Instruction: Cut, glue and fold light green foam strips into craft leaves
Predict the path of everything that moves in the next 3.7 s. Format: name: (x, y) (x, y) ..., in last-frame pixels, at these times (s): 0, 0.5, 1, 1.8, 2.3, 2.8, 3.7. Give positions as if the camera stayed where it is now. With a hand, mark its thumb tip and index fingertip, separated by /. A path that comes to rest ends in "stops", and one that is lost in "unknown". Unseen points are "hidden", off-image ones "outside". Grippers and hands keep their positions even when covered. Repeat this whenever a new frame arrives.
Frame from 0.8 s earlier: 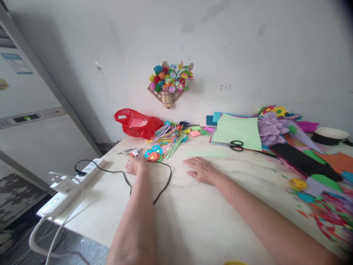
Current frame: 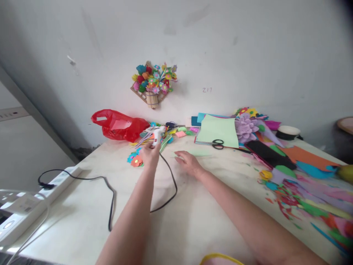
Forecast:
white hot glue gun: (157, 135) (204, 135) (213, 134) (211, 135) (208, 139) (211, 139) (211, 142)
light green foam strip: (196, 152) (196, 152) (200, 151) (194, 155) (193, 154) (189, 155) (189, 156)
left hand: (159, 144)/(155, 142) (190, 147)/(191, 144) (192, 156)/(196, 155) (188, 153)/(191, 154) (186, 153)/(184, 151) (183, 153)/(182, 154) (183, 153)/(182, 155)
right hand: (176, 158)/(174, 154) (198, 140)/(199, 140) (207, 142)/(208, 138) (205, 141)/(206, 138) (200, 142)/(200, 143) (205, 140)/(204, 144) (205, 145)/(208, 150)

